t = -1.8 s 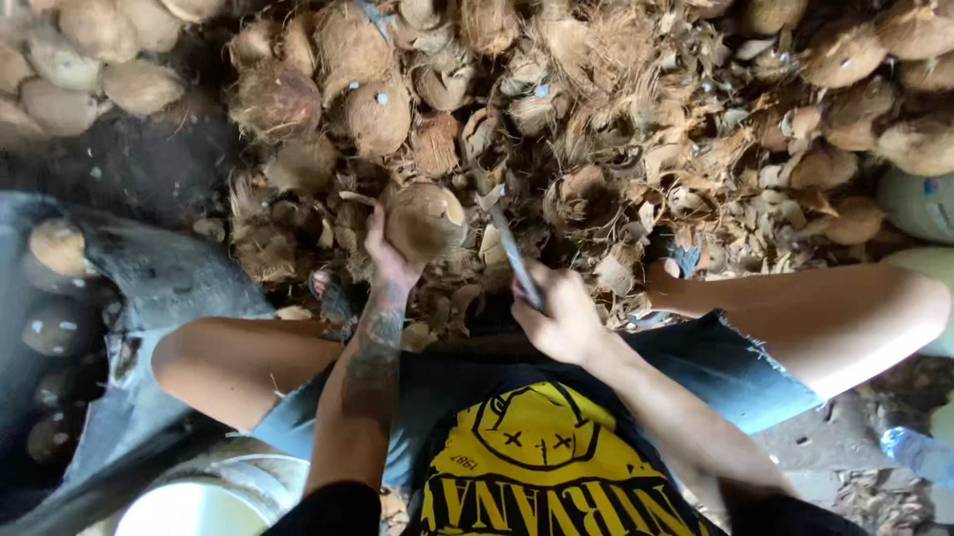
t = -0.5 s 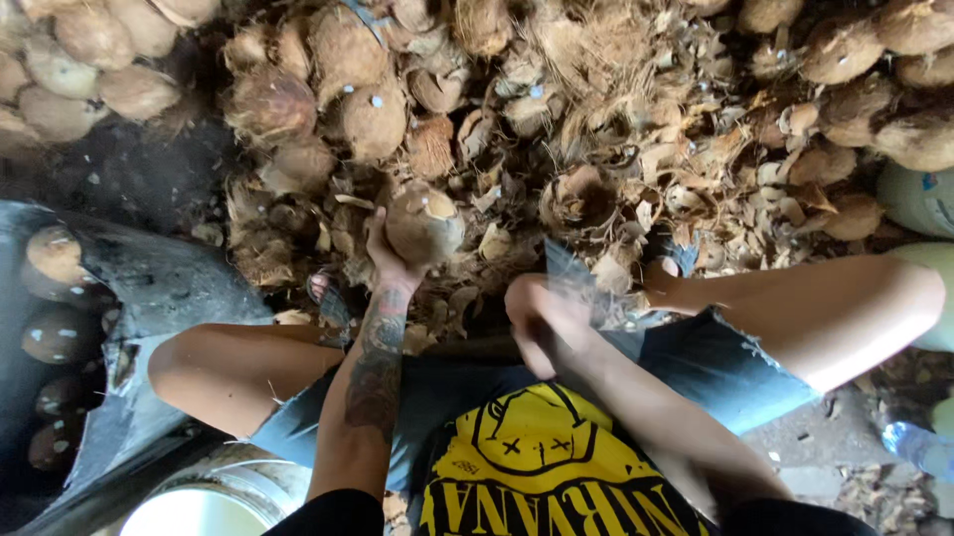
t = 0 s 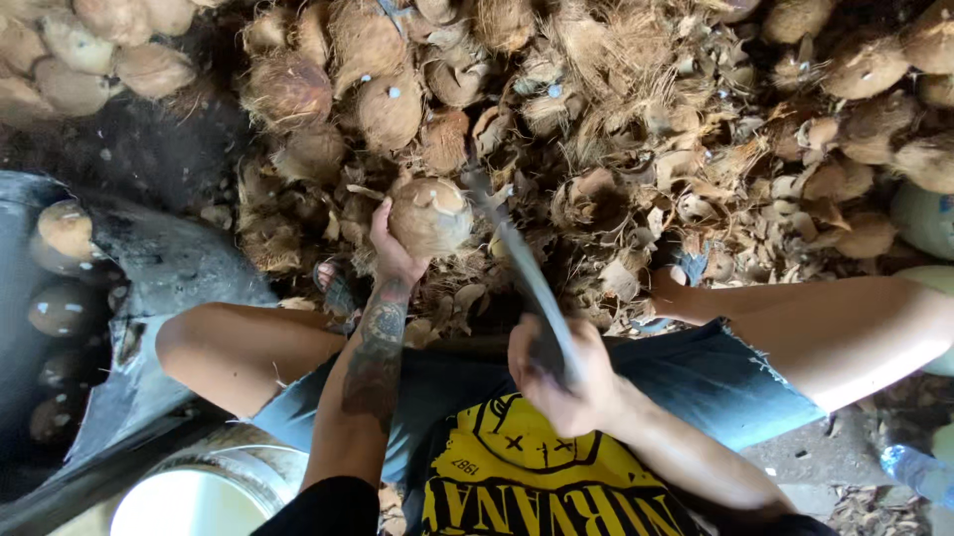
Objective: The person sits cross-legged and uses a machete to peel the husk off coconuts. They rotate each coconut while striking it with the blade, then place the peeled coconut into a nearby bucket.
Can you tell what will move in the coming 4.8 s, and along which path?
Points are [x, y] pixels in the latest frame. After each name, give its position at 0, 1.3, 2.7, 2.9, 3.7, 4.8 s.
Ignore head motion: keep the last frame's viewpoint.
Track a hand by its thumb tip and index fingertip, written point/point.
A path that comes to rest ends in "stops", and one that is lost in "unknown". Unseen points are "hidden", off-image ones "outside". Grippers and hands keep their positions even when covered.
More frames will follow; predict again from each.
curved machete: [528, 280] [571, 398] [518, 249] [586, 256] [505, 259] [498, 261]
smooth tan coconut: [431, 219] [438, 237] [425, 224] stops
left hand: [385, 206]/[403, 197] [403, 214]/[422, 209] [369, 212]/[390, 200] [404, 202]/[404, 205] [383, 210]/[413, 200] [397, 204]/[411, 206]
right hand: [519, 382]/[517, 394] [506, 357]/[510, 359] [530, 310]/[531, 304] [524, 321]/[526, 315] [519, 320]/[522, 316] [512, 323]/[514, 328]

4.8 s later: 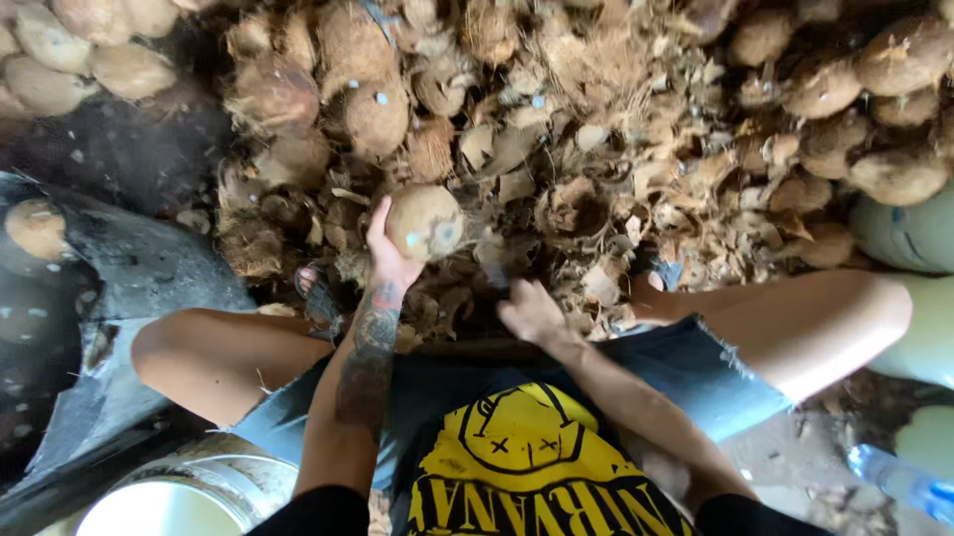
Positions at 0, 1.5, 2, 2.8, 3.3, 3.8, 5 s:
curved machete: [492, 259] [517, 244] [496, 263] [487, 262] [508, 262] [485, 257] [484, 252]
left hand: [392, 201]/[406, 204] [388, 190]/[405, 187] [390, 202]/[408, 195] [373, 214]/[397, 196] [368, 212]/[381, 199] [378, 213]/[393, 206] [395, 212]/[399, 204]
right hand: [505, 320]/[507, 325] [523, 306]/[533, 332] [512, 324]/[520, 343] [499, 355]/[511, 373] [516, 311]/[527, 331] [503, 322]/[508, 339] [493, 308]/[500, 309]

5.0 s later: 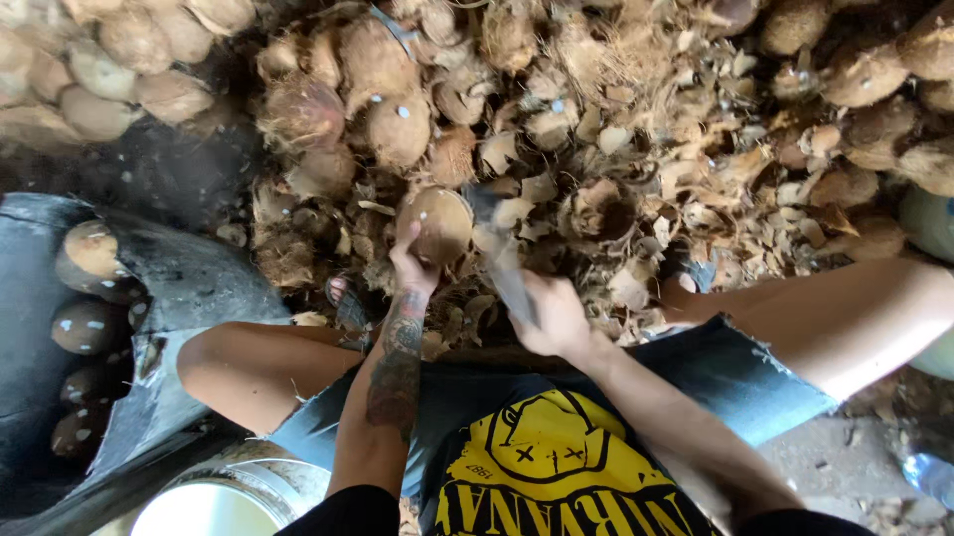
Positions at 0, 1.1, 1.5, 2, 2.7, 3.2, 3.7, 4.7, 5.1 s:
curved machete: [501, 261] [502, 282] [528, 281] [494, 305] [498, 263] [539, 203] [537, 211] hidden hidden
smooth tan coconut: [435, 226] [456, 250] [443, 227] [439, 222] [451, 229] [436, 224] [438, 233] [146, 284] [88, 365]
left hand: [413, 220]/[418, 213] [432, 227]/[447, 226] [403, 209]/[426, 206] [400, 208]/[424, 211] [419, 208]/[440, 208] [399, 210]/[427, 206] [402, 212]/[432, 208] [149, 363]/[171, 378] [145, 383]/[179, 386]
right hand: [510, 316]/[517, 317] [542, 311]/[550, 306] [532, 320]/[539, 311] [521, 317]/[533, 307] [545, 323]/[542, 303] [546, 280]/[556, 263] [530, 250]/[545, 239] [143, 293]/[107, 238] [89, 393]/[53, 353]

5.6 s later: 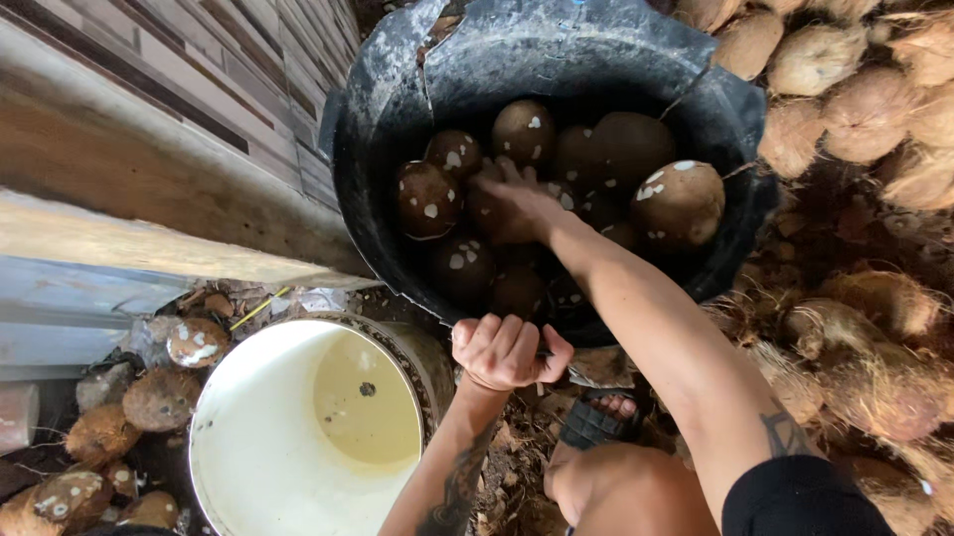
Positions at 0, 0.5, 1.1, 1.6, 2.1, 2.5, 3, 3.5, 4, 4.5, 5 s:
hairy brown coconut: [637, 334] [637, 334] [637, 334] [637, 334] [616, 325] [651, 328] outside outside outside outside outside
left hand: [548, 338]/[527, 360] [532, 323]/[512, 353] [579, 306]/[548, 324] [682, 364]/[671, 329] [664, 332]/[642, 287] [670, 293]/[631, 284] outside outside outside outside outside
right hand: [484, 238]/[470, 183] [547, 235]/[529, 173] outside outside outside outside outside outside outside outside outside

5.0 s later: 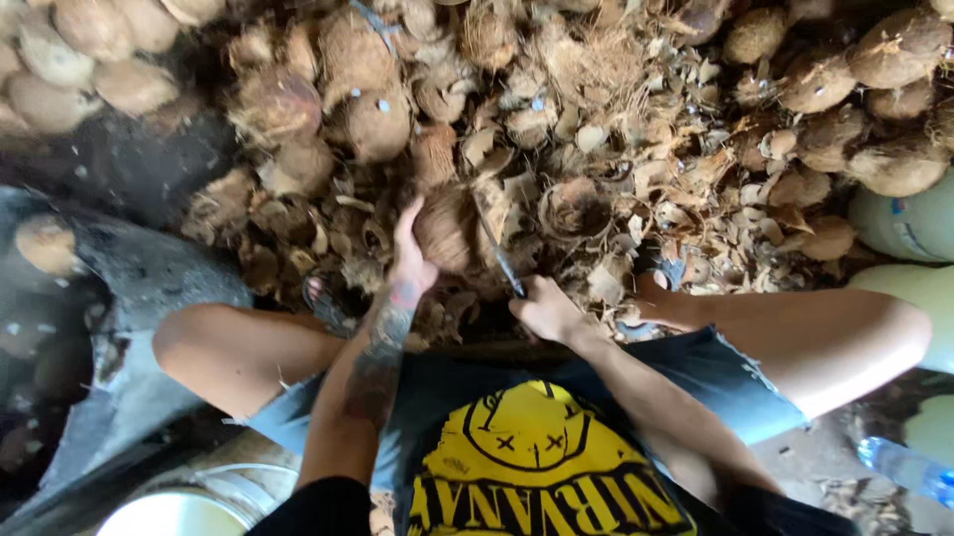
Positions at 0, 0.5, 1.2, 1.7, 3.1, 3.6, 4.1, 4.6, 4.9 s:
curved machete: [496, 250] [489, 244] [504, 239] [499, 251] outside [572, 217] [681, 376] [615, 242] [478, 279]
hairy brown coconut: [450, 229] [435, 221] [439, 230] [426, 219] [430, 244] [421, 253] [423, 247] [422, 238] [426, 231]
left hand: [420, 197]/[437, 205] [405, 193]/[441, 195] [401, 213]/[428, 220] [383, 224]/[408, 205] [384, 240]/[421, 227] [379, 230]/[408, 225] [390, 227]/[419, 223] [386, 220]/[409, 218] [383, 214]/[404, 207]
right hand: [512, 311]/[523, 322] [513, 314]/[517, 316] [512, 310]/[525, 330] [509, 307]/[514, 317] outside [538, 245]/[542, 241] [501, 354]/[495, 357] [535, 362]/[542, 355] [511, 342]/[517, 348]

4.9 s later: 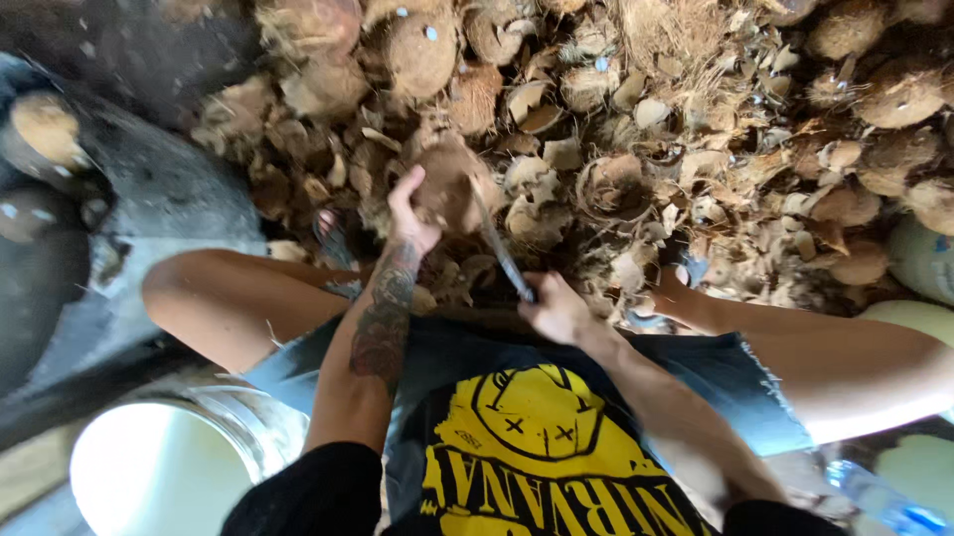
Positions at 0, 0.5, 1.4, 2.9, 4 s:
curved machete: [496, 246] [502, 246] [487, 237] [519, 237] [796, 330]
left hand: [408, 158]/[431, 154] [425, 136]/[445, 149] [419, 168]/[443, 161] [430, 161]/[439, 153] [397, 160]/[430, 161]
right hand: [522, 317]/[527, 324] [520, 318]/[529, 324] [516, 305]/[520, 306] [514, 316]/[524, 327] [565, 349]/[575, 323]

